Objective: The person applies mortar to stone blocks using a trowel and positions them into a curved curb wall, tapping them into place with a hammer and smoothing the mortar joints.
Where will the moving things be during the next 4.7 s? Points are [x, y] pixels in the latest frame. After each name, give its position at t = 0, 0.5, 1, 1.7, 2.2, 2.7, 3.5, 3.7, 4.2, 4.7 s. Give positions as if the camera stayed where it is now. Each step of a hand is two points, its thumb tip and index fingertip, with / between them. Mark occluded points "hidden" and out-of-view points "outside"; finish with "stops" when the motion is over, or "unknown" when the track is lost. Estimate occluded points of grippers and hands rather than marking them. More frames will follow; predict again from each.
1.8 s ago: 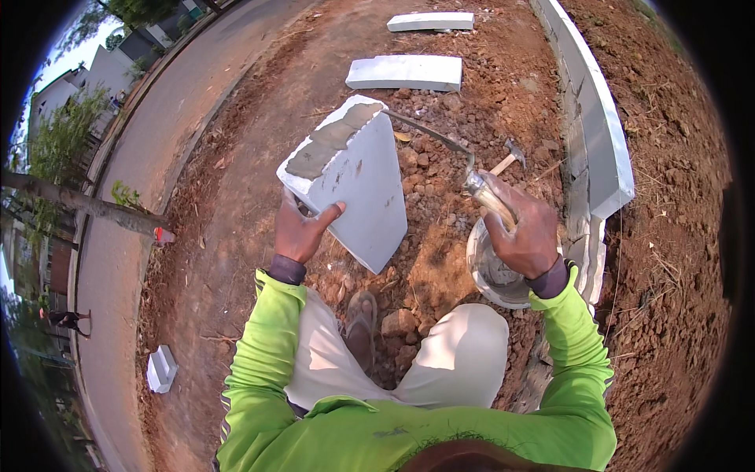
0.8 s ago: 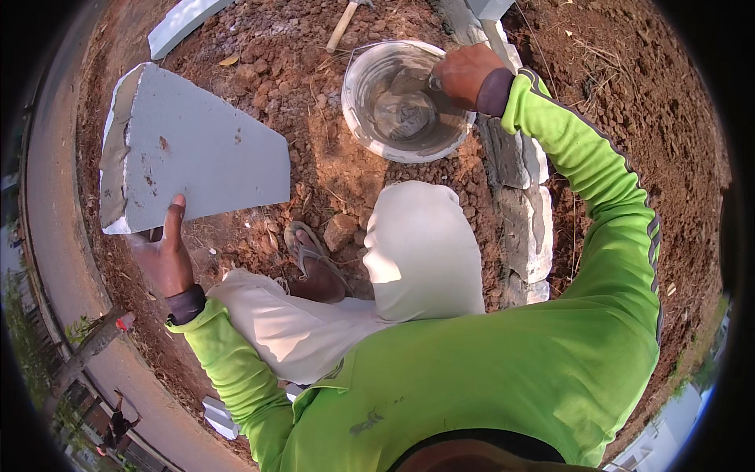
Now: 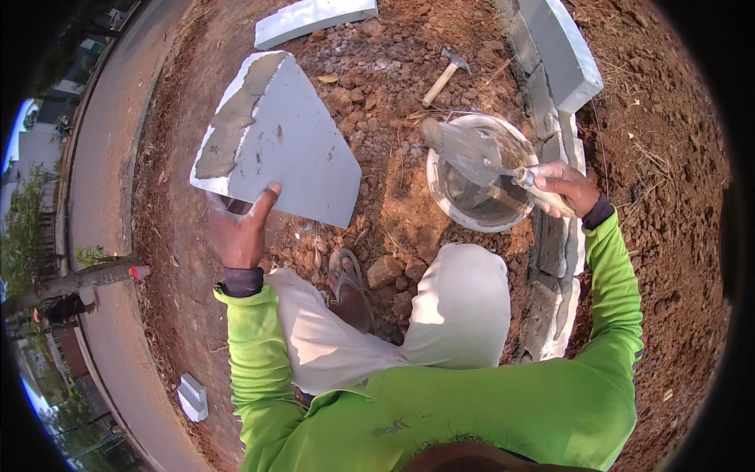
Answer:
large white stone block: [281, 144] [287, 146] [291, 146] [294, 145] [293, 151] [291, 145] [284, 139] [286, 137] [278, 143] [160, 106]
mortar trowel with wooden handle: [501, 169] [353, 63] [353, 71] [329, 91] [335, 116] [304, 112] hidden hidden hidden [496, 193]
left hand: [273, 185]/[238, 167] [287, 173]/[245, 153] [291, 162]/[250, 144] [287, 154]/[246, 144] [285, 156]/[243, 149] [279, 152]/[240, 145] [291, 157]/[248, 146] [295, 157]/[245, 139] [239, 149]/[192, 98] [27, 181]/[41, 121]
right hand: [537, 180]/[518, 182] [406, 110]/[380, 71] [404, 120]/[380, 82] [380, 131]/[352, 98] [388, 178]/[364, 133] [362, 151]/[325, 120] [398, 156]/[396, 104] [335, 136]/[348, 84] [336, 188]/[322, 161] [337, 217]/[309, 127]

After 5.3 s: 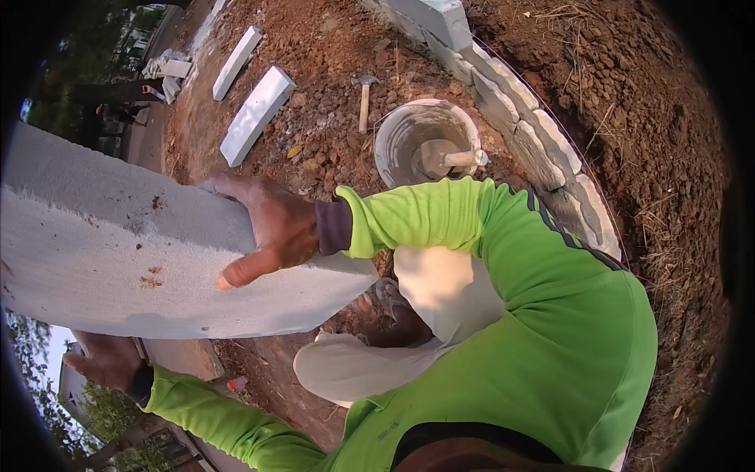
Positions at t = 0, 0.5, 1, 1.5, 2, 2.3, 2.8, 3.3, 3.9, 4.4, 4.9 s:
large white stone block: [153, 250] [264, 189] [675, 154] [593, 116] [536, 103] [536, 102] [555, 128] [559, 150] [526, 99] [535, 100] [540, 119]
left hand: [67, 352]/[78, 305] [105, 223]/[106, 180] [264, 114]/[249, 98] [261, 247]/[259, 234] [265, 270]/[268, 254] [261, 286]/[264, 270] [266, 273]/[269, 258] [273, 256]/[278, 241] [304, 225]/[304, 214] [370, 139]/[357, 134] [361, 119]/[357, 129]
right hand: [232, 286]/[201, 208] [139, 209]/[158, 64] unknown

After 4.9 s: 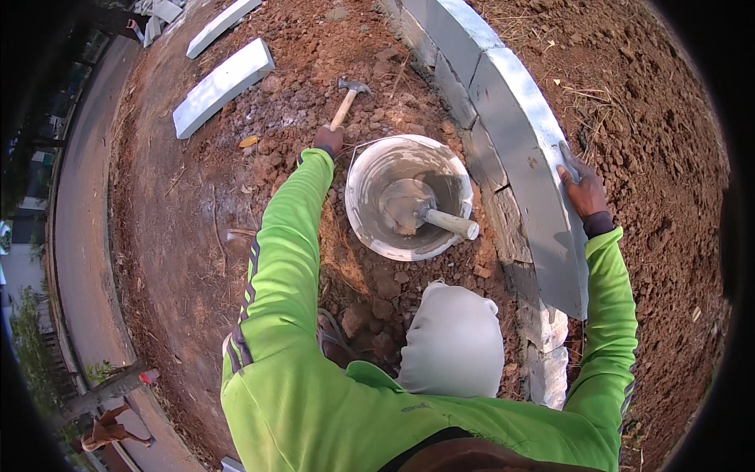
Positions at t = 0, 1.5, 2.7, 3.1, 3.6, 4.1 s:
claw hammer with wooden handle: [344, 105] [543, 370] [560, 346] [558, 348] stops
left hand: [339, 125]/[330, 135] [565, 182]/[516, 147] [551, 166]/[545, 159] [557, 167]/[549, 158] [554, 167]/[542, 158] [563, 179]/[515, 141]
right hand: [557, 166]/[559, 142] [532, 367]/[528, 367] [537, 335]/[534, 338] [540, 337]/[536, 340] [535, 338]/[532, 342] [544, 341]/[538, 345]

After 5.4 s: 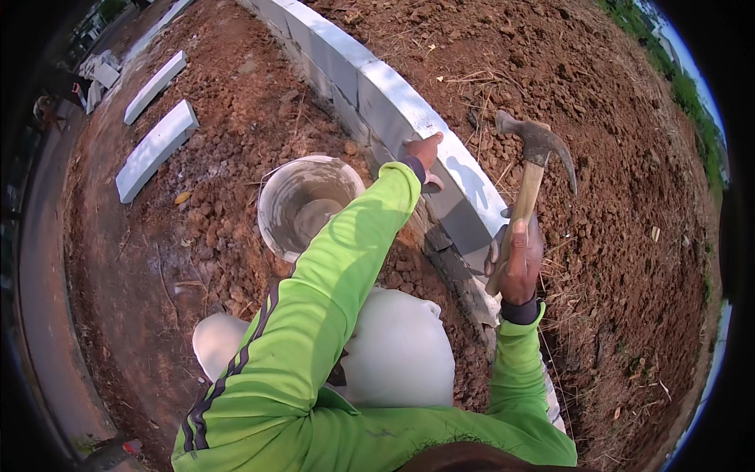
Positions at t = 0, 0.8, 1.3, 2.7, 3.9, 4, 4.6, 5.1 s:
claw hammer with wooden handle: [527, 195] [411, 77] [420, 80] [437, 105] [513, 272] [472, 318] [494, 315] [492, 316]
left hand: [438, 132]/[425, 142] [447, 191]/[433, 153] [442, 189]/[440, 147] [435, 131]/[436, 135] [434, 129]/[426, 138] [435, 131]/[424, 138] stops
right hand: [523, 219]/[505, 215] [420, 89]/[429, 90] [428, 94]/[436, 93] [444, 126]/[452, 123] [502, 312]/[503, 304] [471, 345]/[473, 342] [485, 311]/[476, 313] [483, 317]/[476, 321]

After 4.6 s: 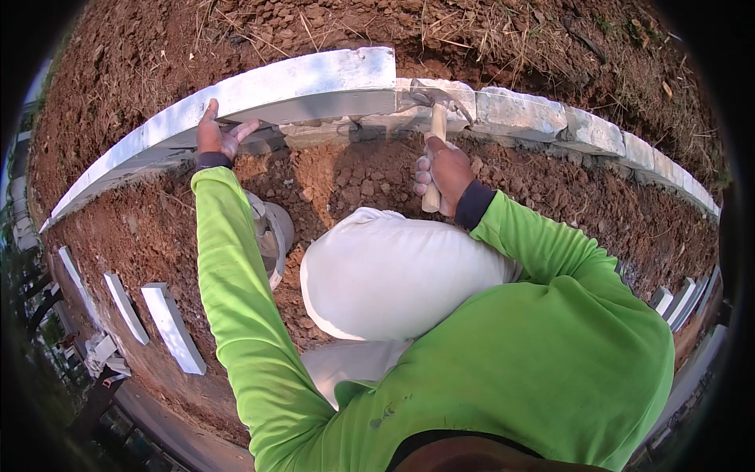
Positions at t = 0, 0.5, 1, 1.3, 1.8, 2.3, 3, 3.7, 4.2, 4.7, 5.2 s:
claw hammer with wooden handle: [438, 130] [436, 134] [439, 136] [445, 142] [379, 190] [335, 225] [162, 97] [169, 99] [439, 163] [431, 135] [451, 150]
left hand: [213, 101]/[223, 107] [214, 102]/[221, 108] [213, 106]/[222, 110] [214, 103]/[213, 111] [188, 283]/[186, 278] [215, 290]/[213, 290] [236, 84]/[211, 121] [235, 83]/[207, 121] [230, 88]/[231, 113] [230, 89]/[223, 115] [223, 97]/[214, 122]
right hand: [424, 138]/[422, 148] [428, 146]/[429, 154] [434, 150]/[436, 158] [444, 147]/[446, 161] [409, 227]/[397, 221] [387, 231]/[376, 224] [179, 92]/[172, 82] [180, 97]/[183, 86] [452, 186]/[459, 187] [422, 154]/[427, 156] [447, 177]/[450, 178]

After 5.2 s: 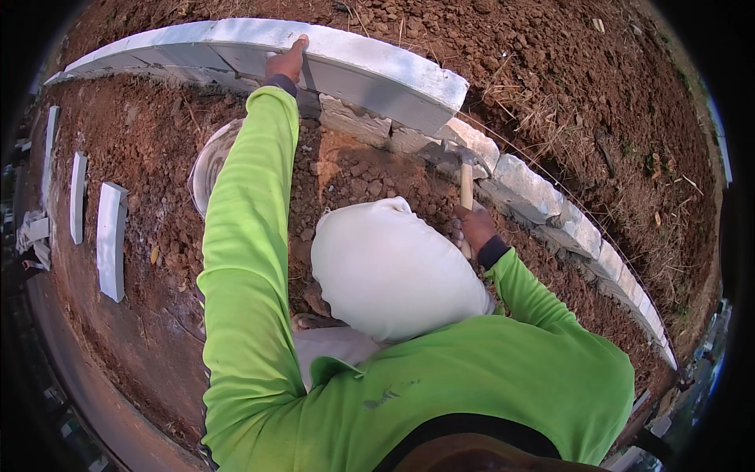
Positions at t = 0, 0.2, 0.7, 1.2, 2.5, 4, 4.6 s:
mortar trowel with wooden handle: [269, 168] [269, 168] [270, 166] [290, 158] [258, 90] [298, 104] [331, 112]
claw hammer with wooden handle: [466, 189] [398, 189] [362, 211] stops
white mortar bucket: [218, 168] [218, 168] [240, 179] [245, 176] [236, 209] [231, 206] [231, 205]
left hand: [308, 39]/[278, 57] [243, 82]/[226, 80] [208, 201]/[217, 192] [219, 194]/[222, 185] [215, 244]/[218, 239] [210, 239]/[212, 232] [211, 237]/[213, 230]
right hand: [451, 209]/[452, 213] [426, 244]/[428, 237] [266, 159]/[260, 142] [306, 161]/[311, 150] [256, 104]/[265, 97] [298, 116]/[305, 107] [329, 127]/[334, 114]

